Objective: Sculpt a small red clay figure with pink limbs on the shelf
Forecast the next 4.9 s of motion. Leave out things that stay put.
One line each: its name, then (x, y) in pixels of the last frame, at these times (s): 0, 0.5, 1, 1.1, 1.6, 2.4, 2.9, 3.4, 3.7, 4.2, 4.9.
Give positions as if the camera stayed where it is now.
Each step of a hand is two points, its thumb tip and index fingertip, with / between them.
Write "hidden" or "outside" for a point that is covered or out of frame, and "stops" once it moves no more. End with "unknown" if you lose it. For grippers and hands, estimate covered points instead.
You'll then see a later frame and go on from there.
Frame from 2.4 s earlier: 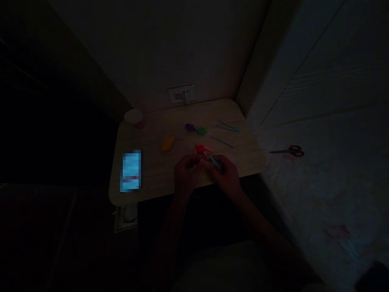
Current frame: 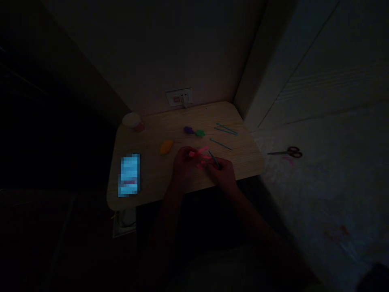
red clay figure with pink limbs: (199, 155) (199, 155) (194, 155) (194, 155) (191, 153) (194, 158) (198, 157) (194, 152) (197, 152) stops
left hand: (202, 156)/(194, 151) (202, 156)/(194, 151) (196, 155)/(186, 150) (198, 157)/(188, 149) (195, 151)/(184, 146) (205, 162)/(189, 148) (206, 160)/(191, 148) (200, 158)/(189, 146) (203, 159)/(192, 146) (200, 158)/(193, 148) (197, 154)/(191, 155)
right hand: (203, 163)/(205, 168) (201, 162)/(203, 166) (209, 161)/(207, 159) (206, 163)/(204, 160) (206, 163)/(207, 162) (207, 162)/(209, 166) (207, 161)/(211, 167) (211, 160)/(209, 159) (204, 160)/(203, 158) (206, 161)/(204, 158) (213, 159)/(210, 160)

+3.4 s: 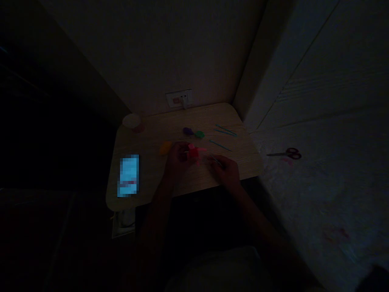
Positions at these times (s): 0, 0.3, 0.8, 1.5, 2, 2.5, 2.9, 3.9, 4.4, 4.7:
teal plastic sculpting knife: (216, 161) (211, 161) (210, 161) (217, 160) (223, 155) (203, 156) (206, 154) (211, 143) (202, 152) (203, 153)
left hand: (200, 159)/(188, 147) (202, 160)/(192, 147) (199, 159)/(192, 149) (196, 155)/(190, 155) (189, 164)/(190, 155) (184, 165)/(188, 158) (191, 167)/(188, 153) (188, 167)/(188, 149) (170, 152)/(164, 140) (173, 152)/(168, 136)
right hand: (211, 161)/(208, 160) (203, 161)/(202, 159) (206, 162)/(204, 159) (213, 160)/(209, 161) (214, 157)/(216, 156) (196, 159)/(194, 152) (198, 158)/(198, 151) (208, 146)/(208, 144) (206, 149)/(207, 149) (207, 131)/(207, 134)

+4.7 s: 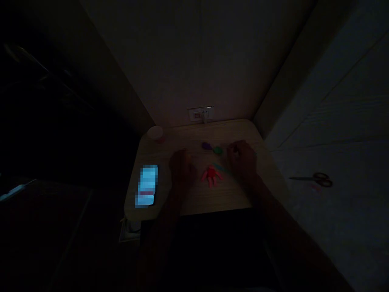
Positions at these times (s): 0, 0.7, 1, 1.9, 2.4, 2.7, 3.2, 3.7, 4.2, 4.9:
orange clay lump: (188, 157) (186, 145) (187, 147) (191, 144) (198, 142) (199, 142) (197, 149) (216, 142) (221, 144) (224, 144)
left hand: (191, 165)/(189, 149) (187, 145)/(188, 141) (189, 145)/(190, 147) (189, 136)/(192, 151) (194, 143)/(196, 138) (198, 145)/(195, 141) (195, 143)/(193, 150) (192, 139)/(193, 142) stops
right hand: (228, 148)/(227, 151) (212, 143)/(212, 142) (210, 146)/(210, 143) (206, 139)/(203, 136) (200, 142)/(200, 141) (202, 140)/(205, 140) (196, 154)/(194, 147) (213, 130)/(208, 136) (217, 129)/(215, 136) (229, 124)/(229, 142)

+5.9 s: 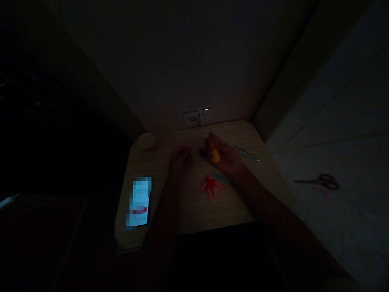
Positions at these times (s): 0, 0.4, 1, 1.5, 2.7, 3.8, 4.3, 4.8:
orange clay lump: (215, 153) (220, 156) (220, 152) (215, 147) (224, 152) (213, 153) (214, 153) (221, 152)
right hand: (212, 142)/(212, 135) (226, 130)/(229, 148) (224, 133)/(226, 143) (212, 139)/(212, 137) (222, 135)/(229, 152) (215, 146)/(209, 143) (216, 141)/(213, 146) (228, 130)/(228, 151)

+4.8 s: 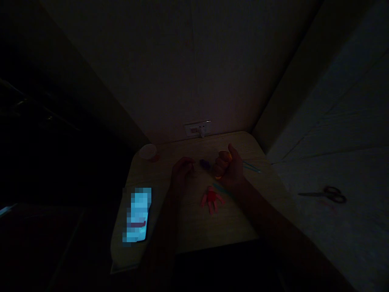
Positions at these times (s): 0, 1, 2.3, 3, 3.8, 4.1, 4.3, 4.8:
orange clay lump: (223, 164) (218, 162) (202, 173) (191, 168) (199, 165) (199, 164) (199, 163) (204, 159)
left hand: (193, 164)/(193, 163) (194, 164)/(194, 162) (197, 173)/(199, 165) (189, 165)/(184, 161) (202, 167)/(201, 164) (199, 162)/(199, 170) (197, 162)/(197, 171) (197, 166)/(197, 158)
right hand: (229, 141)/(230, 163) (210, 159)/(216, 152) (200, 163)/(196, 174) (195, 172)/(200, 179) (202, 159)/(201, 169) (202, 159)/(207, 170) (202, 158)/(207, 169) (210, 151)/(212, 160)

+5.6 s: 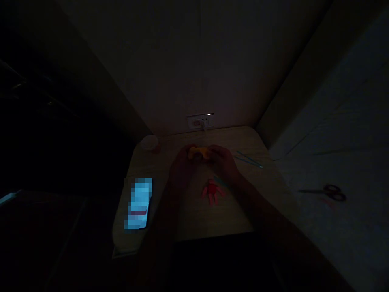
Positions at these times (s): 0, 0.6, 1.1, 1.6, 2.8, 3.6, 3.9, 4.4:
orange clay lump: (199, 152) (203, 201) (205, 248) hidden (213, 226) (220, 228) (224, 229) hidden
right hand: (205, 153)/(205, 156) (212, 199)/(217, 167) (184, 291)/(214, 197) (234, 221)/(237, 167) (244, 198)/(216, 182) (220, 212)/(204, 196) (219, 207)/(213, 194) (206, 213)/(202, 210)

